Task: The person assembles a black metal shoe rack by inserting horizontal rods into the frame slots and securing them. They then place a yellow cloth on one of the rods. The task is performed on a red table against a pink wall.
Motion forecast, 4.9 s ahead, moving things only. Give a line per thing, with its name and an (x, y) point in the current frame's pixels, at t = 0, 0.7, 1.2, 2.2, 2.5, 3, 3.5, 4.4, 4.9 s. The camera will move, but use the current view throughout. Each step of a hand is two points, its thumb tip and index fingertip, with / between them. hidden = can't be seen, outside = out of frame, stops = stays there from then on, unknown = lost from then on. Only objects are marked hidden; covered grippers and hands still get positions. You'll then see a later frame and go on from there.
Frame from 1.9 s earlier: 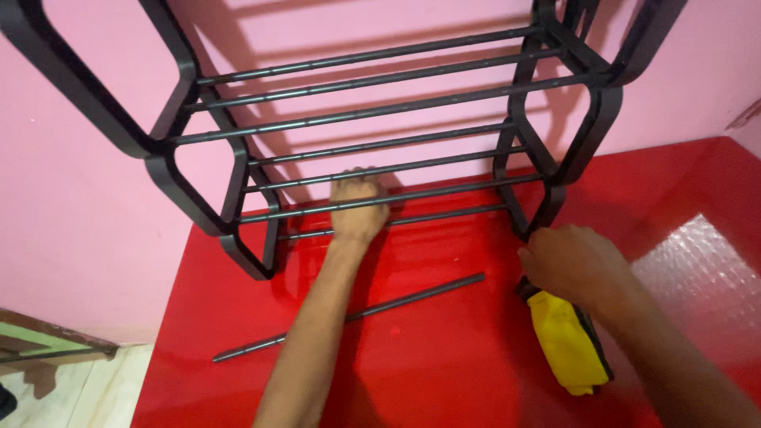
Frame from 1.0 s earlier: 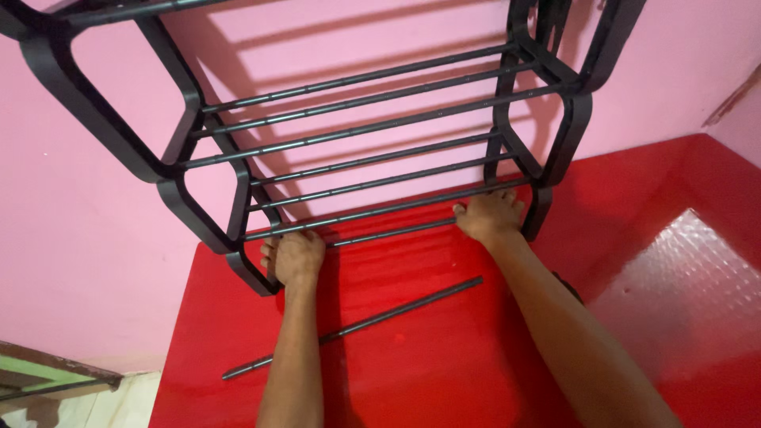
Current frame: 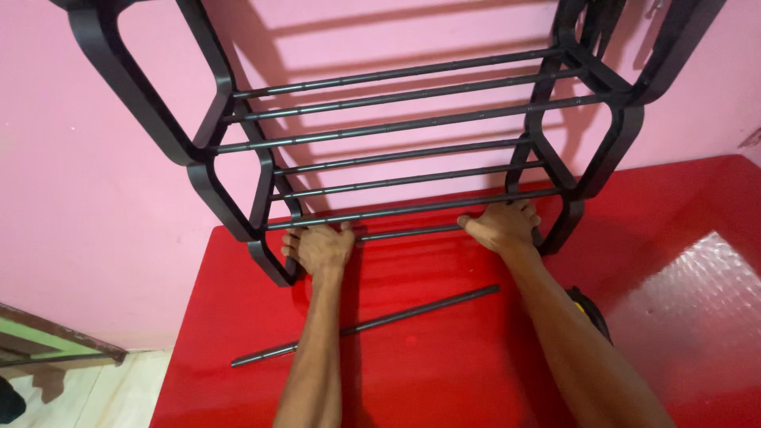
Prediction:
black metal rod: (367, 325) (367, 325) (367, 325) (367, 325) (367, 325) (367, 325) (367, 325) (359, 335) (400, 335)
yellow cloth with dark trim: (587, 315) (587, 315) (587, 315) (587, 315) (587, 315) (587, 315) (587, 315) (578, 349) (479, 275)
left hand: (348, 226)/(305, 225) (378, 244)/(352, 240) (356, 196)/(339, 208) (313, 178)/(277, 179) (317, 176)/(283, 180) (334, 177)/(291, 179) (332, 179)/(286, 180) (373, 345)/(366, 321) (424, 333)/(422, 306)
right hand: (460, 221)/(500, 203) (467, 257)/(479, 235) (500, 195)/(508, 198) (482, 162)/(528, 148) (475, 166)/(517, 164) (469, 166)/(510, 169) (473, 176)/(514, 160) (544, 347)/(575, 302) (484, 312)/(481, 276)

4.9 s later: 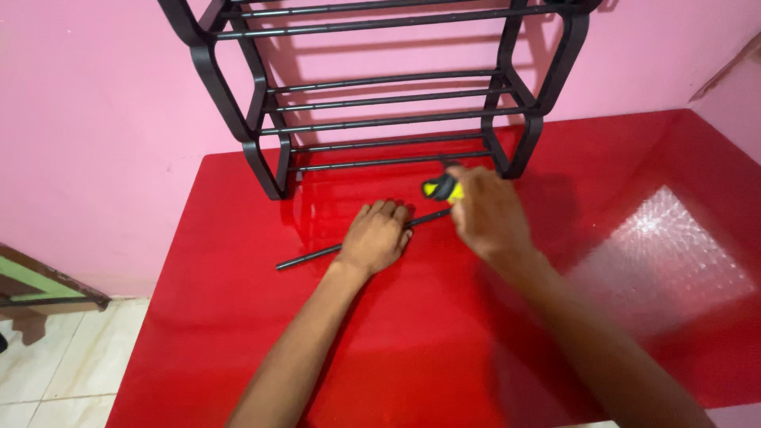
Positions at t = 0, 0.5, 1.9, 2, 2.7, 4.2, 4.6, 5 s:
black metal rod: (386, 231) (391, 230) (455, 201) (454, 204) (454, 202) (476, 197) stops
yellow cloth with dark trim: (454, 190) (432, 215) (391, 229) (381, 236) (390, 228) (430, 221) (435, 222) (423, 230)
left hand: (407, 232)/(406, 210) (301, 261)/(302, 250) (363, 224)/(369, 218) (364, 225)/(372, 218) (366, 222)/(369, 216) (380, 227)/(376, 215) (381, 231)/(371, 216) (383, 237)/(375, 218)
right hand: (456, 204)/(454, 172) (440, 228)/(435, 205) (405, 234)/(394, 219) (398, 239)/(385, 227) (412, 229)/(395, 215) (433, 222)/(420, 205) (438, 224)/(425, 202) (427, 233)/(415, 211)

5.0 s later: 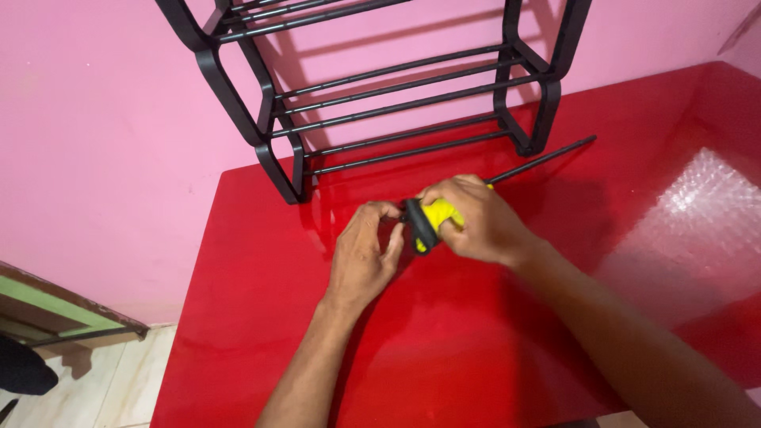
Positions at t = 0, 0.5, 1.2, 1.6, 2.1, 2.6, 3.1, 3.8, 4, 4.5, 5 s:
yellow cloth with dark trim: (441, 216) (439, 214) (462, 193) (437, 201) (438, 204) (434, 206) (456, 195) (448, 200) (491, 186) (469, 187) (446, 195)
left hand: (401, 229)/(391, 210) (399, 227)/(389, 207) (395, 219)/(393, 205) (389, 213)/(386, 202) (398, 219)/(398, 206) (398, 219)/(396, 207) (397, 218)/(397, 207) (397, 220)/(397, 209) (392, 217)/(391, 206) stops
right hand: (445, 221)/(431, 199) (444, 221)/(429, 198) (465, 200)/(449, 177) (454, 209)/(433, 180) (442, 217)/(424, 191) (437, 217)/(419, 191) (449, 208)/(433, 186) (440, 214)/(426, 188) (483, 196)/(466, 175) (464, 196)/(449, 169) (440, 208)/(424, 180)

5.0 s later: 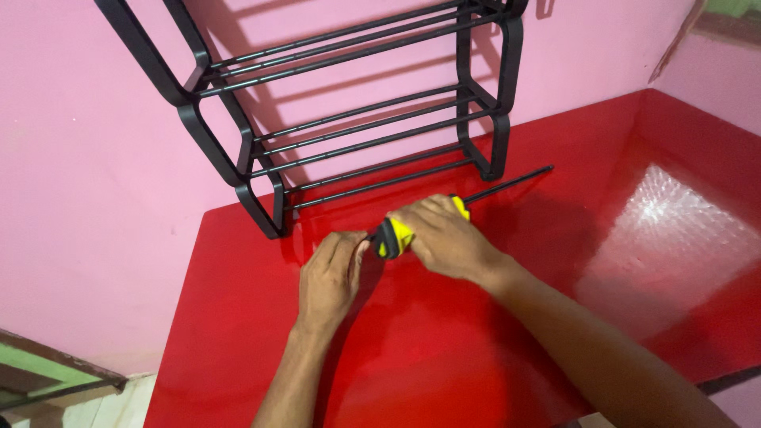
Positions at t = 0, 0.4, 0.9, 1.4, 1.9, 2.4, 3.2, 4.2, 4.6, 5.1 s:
black metal rod: (458, 203) (457, 208) (449, 212) (448, 207) (447, 211) (440, 203) (448, 208) (394, 215) (410, 226) (400, 184)
yellow cloth with dark trim: (419, 226) (443, 220) (461, 213) (442, 215) (430, 224) (444, 208) (435, 220) (489, 193) (444, 221) (468, 206)
left hand: (367, 244)/(362, 237) (366, 245)/(365, 238) (360, 246)/(361, 233) (359, 252)/(357, 244) (354, 255)/(356, 238) (347, 250)/(351, 237) (356, 250)/(358, 238) (322, 233)/(305, 238) (347, 242)/(331, 242) (307, 228)/(280, 213)
right hand: (414, 238)/(397, 213) (436, 230)/(419, 209) (453, 224)/(439, 202) (429, 229)/(414, 208) (422, 237)/(399, 211) (429, 224)/(407, 200) (421, 234)/(404, 212) (474, 198)/(464, 184) (433, 235)/(419, 214) (464, 200)/(461, 191)

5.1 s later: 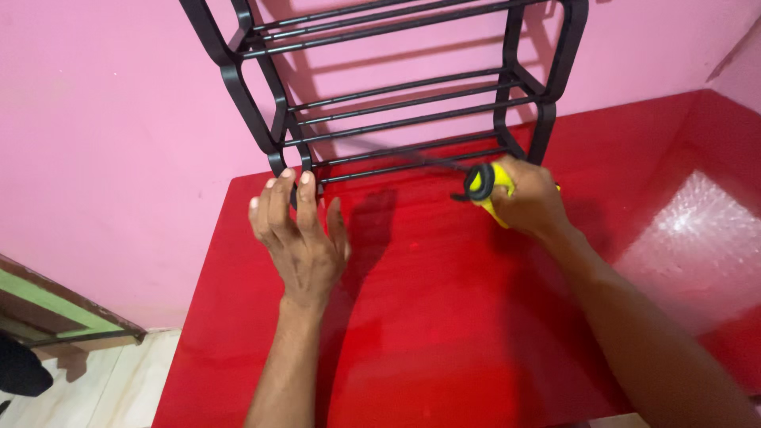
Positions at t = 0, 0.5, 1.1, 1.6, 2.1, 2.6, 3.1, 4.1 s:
black metal rod: (428, 162) (566, 133) (479, 200) (466, 197) (481, 193) (486, 194) (481, 192) (491, 198)
yellow cloth with dark trim: (497, 190) (478, 177) (450, 198) (436, 211) (446, 208) (442, 212) (445, 209) (467, 208)
left hand: (335, 197)/(312, 179) (404, 242)/(396, 212) (404, 237)/(399, 223) (372, 217)/(370, 206) (392, 223)/(388, 214) (398, 225)/(393, 221) (392, 220)/(391, 220) (397, 236)/(399, 226)
right hand: (494, 184)/(491, 174) (484, 181)/(476, 169) (459, 203)/(440, 199) (453, 211)/(437, 212) (451, 207)/(447, 189) (449, 223)/(430, 197) (442, 219)/(429, 193) (460, 224)/(450, 206)

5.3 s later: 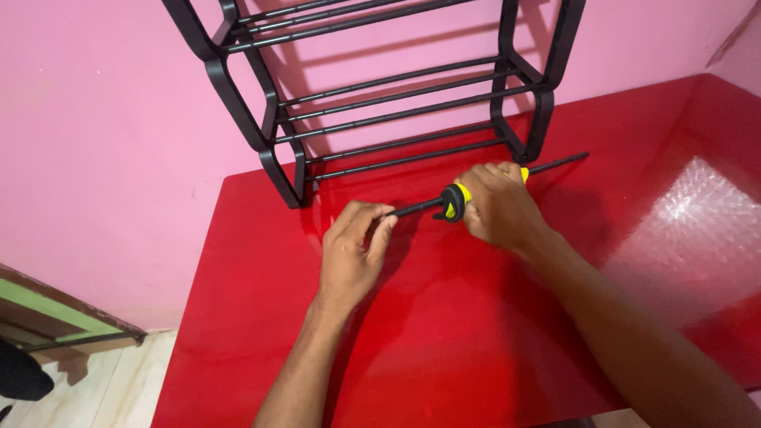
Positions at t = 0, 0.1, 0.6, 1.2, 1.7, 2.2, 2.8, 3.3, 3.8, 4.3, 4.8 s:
black metal rod: (485, 187) (484, 186) (466, 190) (473, 189) (443, 206) (448, 211) (445, 210) (422, 200) (409, 199) (421, 203) (416, 203)
yellow cloth with dark trim: (478, 193) (467, 196) (479, 191) (493, 189) (464, 198) (465, 211) (474, 202) (527, 173) (528, 172) (478, 189) (507, 180)
left hand: (394, 220)/(388, 209) (396, 220)/(390, 213) (367, 206)/(359, 222) (370, 214)/(368, 206) (392, 236)/(385, 230) (394, 234)/(392, 226) (395, 236)/(389, 227) (360, 219)/(356, 212) (343, 219)/(344, 209) (350, 230)/(359, 221) (360, 224)/(359, 216)
right hand: (467, 206)/(455, 185) (456, 211)/(445, 191) (465, 201)/(456, 181) (482, 199)/(471, 178) (445, 217)/(436, 196) (445, 224)/(433, 207) (452, 219)/(436, 199) (502, 183)/(490, 166) (503, 179)/(493, 163) (463, 201)/(444, 181) (483, 189)/(469, 177)

